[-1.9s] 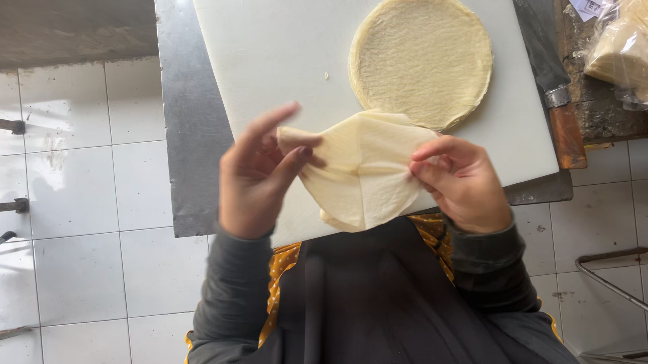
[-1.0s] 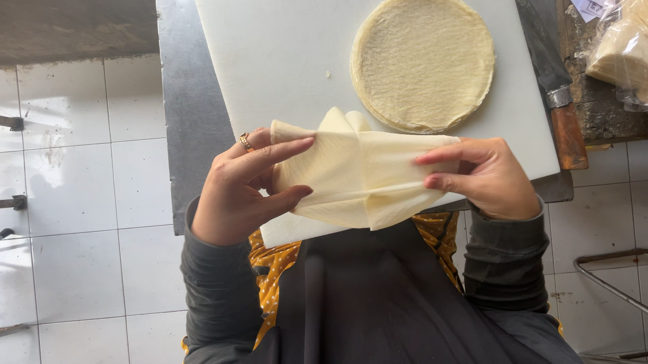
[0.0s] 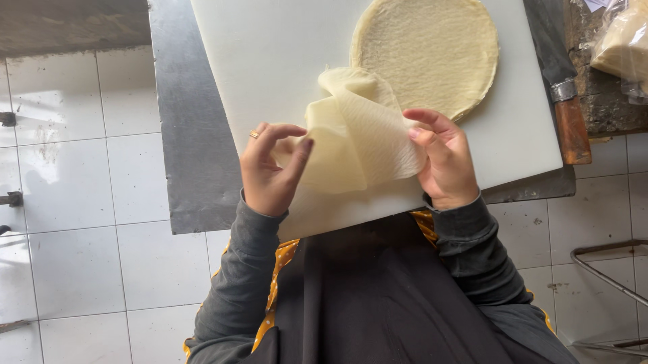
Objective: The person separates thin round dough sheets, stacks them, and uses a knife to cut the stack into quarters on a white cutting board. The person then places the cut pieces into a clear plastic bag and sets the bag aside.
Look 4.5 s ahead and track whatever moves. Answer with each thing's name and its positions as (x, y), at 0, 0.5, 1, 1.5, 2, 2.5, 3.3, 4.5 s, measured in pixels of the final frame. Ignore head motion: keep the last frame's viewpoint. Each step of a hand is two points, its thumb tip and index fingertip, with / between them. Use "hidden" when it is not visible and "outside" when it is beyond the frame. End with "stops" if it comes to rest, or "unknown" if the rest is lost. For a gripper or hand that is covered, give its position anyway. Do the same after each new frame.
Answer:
thin round dough sheet: (377, 131) (391, 177) (422, 84) (410, 108) (554, 102) (492, 88) (450, 11) (433, 47)
thin round dough sheet: (326, 154) (321, 177) (315, 124) (288, 140) (299, 150) (309, 150) stops
left hand: (309, 145)/(303, 136) (288, 164)/(294, 135) (308, 134)/(260, 84) (266, 161)/(234, 122) (287, 158)/(244, 112) (410, 79)/(408, 69) (390, 51)/(396, 43) (381, 93)/(395, 38)
right hand: (413, 134)/(406, 116) (441, 147)/(415, 124) (447, 116)/(461, 75) (456, 118)/(466, 86) (574, 108)/(576, 70) (541, 76)/(545, 26) (482, 66)/(487, 48) (433, 117)/(438, 53)

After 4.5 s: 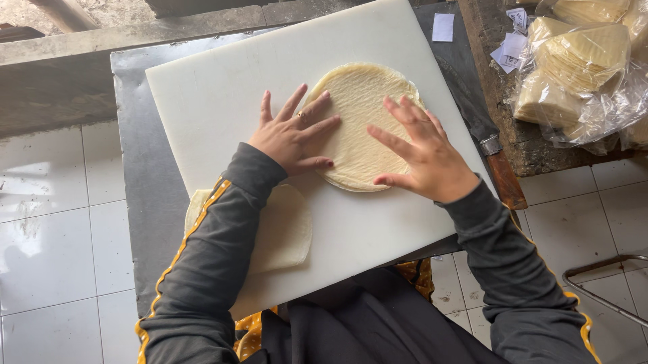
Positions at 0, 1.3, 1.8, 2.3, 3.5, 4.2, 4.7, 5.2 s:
thin round dough sheet: (269, 227) (361, 241) (422, 184) (371, 138) (376, 129) hidden hidden hidden
wooden-handled knife: (484, 133) hidden hidden hidden hidden (542, 94) (396, 115) (376, 122)
left hand: (331, 165)/(336, 117) (316, 216)/(315, 186) (348, 153)/(342, 150) (318, 133)/(309, 108) (316, 114)/(300, 89) (275, 96)/(273, 92) (284, 101)/(281, 97) (287, 99)/(283, 97)
right hand: (376, 185)/(370, 131) (415, 195)/(420, 181) (474, 112)/(475, 105) (408, 102)/(407, 83) (482, 143)/(502, 115) (550, 129)/(528, 97) (411, 171)/(418, 137) (385, 174)/(395, 135)

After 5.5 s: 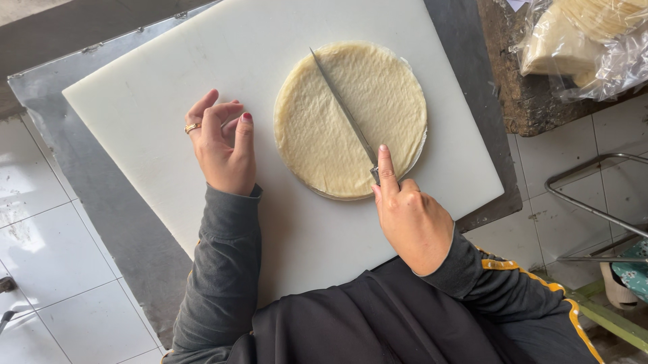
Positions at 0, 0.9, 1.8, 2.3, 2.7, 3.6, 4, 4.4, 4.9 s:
left hand: (245, 114)/(240, 108) (282, 131)/(274, 114) (350, 160)/(333, 113) (248, 119)/(219, 91) (251, 115)/(222, 91) (341, 115)/(320, 73) (338, 117)/(315, 75) stops
right hand: (376, 191)/(383, 147) (374, 190)/(381, 148) (371, 191)/(380, 147) (373, 193)/(382, 148) (371, 193)/(381, 147) (372, 191)/(382, 142) (369, 190)/(377, 137) (363, 184)/(370, 132) (367, 187)/(371, 133)

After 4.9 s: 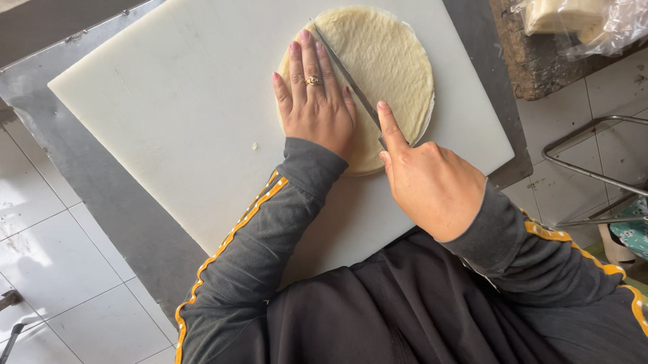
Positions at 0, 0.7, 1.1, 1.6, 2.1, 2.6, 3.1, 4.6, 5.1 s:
wooden-handled knife: (373, 116) (376, 120) (379, 132) (383, 135) (388, 135) (389, 139) (385, 144) (396, 153) (399, 160)
right hand: (383, 159)/(384, 100) (387, 164)/(388, 105) (389, 172)/(389, 112) (393, 180)/(397, 122) (409, 191)/(403, 134) (412, 191)/(397, 142) (421, 206)/(393, 150) (431, 214)/(406, 160) (432, 222)/(409, 171)

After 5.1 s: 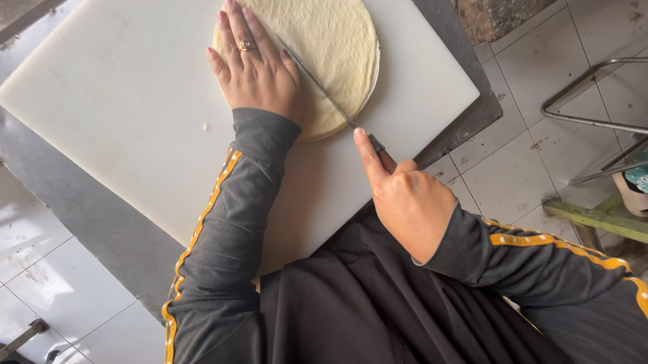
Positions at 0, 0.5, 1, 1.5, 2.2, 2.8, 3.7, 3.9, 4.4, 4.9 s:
wooden-handled knife: (349, 122) (359, 147) (339, 166) (360, 188) (498, 225) (313, 125) (302, 135) (318, 131) (323, 119) (325, 131)
left hand: (278, 53)/(240, 11) (278, 53)/(238, 12) (282, 58)/(239, 10) (282, 59)/(239, 9) (261, 42)/(226, 22) (254, 20)/(233, 28) stops
right hand: (395, 181)/(361, 132) (398, 187)/(365, 139) (383, 188)/(357, 139) (406, 214)/(383, 171) (497, 204)/(508, 144) (365, 147)/(361, 92) (377, 159)/(372, 106) (384, 154)/(379, 103) (383, 145)/(382, 93) (388, 154)/(383, 104)

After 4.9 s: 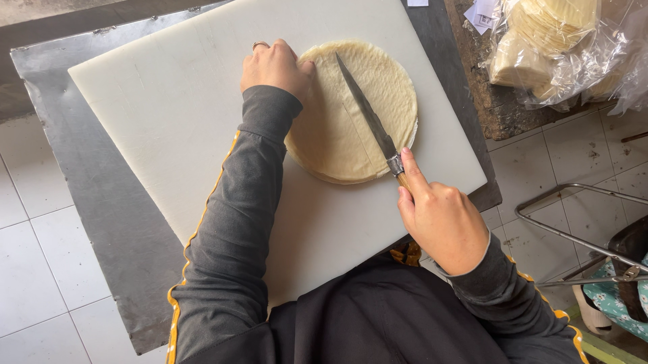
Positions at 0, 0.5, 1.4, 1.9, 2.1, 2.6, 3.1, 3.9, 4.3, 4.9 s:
wooden-handled knife: (386, 145) (381, 148) (433, 227) (523, 185) (488, 129) (452, 58) (428, 26) stops
stack of dough sheets: (347, 112) (347, 112) (347, 112) (323, 130) (321, 135) (402, 151) (437, 188) (392, 124) (386, 117) (382, 119)
left hand: (309, 65)/(289, 65) (310, 64)/(288, 64) (309, 59)/(285, 57) (315, 78)/(287, 63) (314, 81)/(289, 68) (350, 167)/(346, 140) (442, 215)/(460, 182) (397, 170)/(396, 178) (394, 170)/(389, 183) (387, 174)/(374, 200)
right hand: (403, 191)/(406, 148) (399, 196)/(402, 152) (466, 289)/(461, 238) (527, 222)/(539, 192) (470, 152)/(482, 120) (445, 100)/(456, 65) (414, 176)/(399, 159) (347, 60)/(340, 51) (339, 63)/(339, 53) (336, 68)/(338, 55)

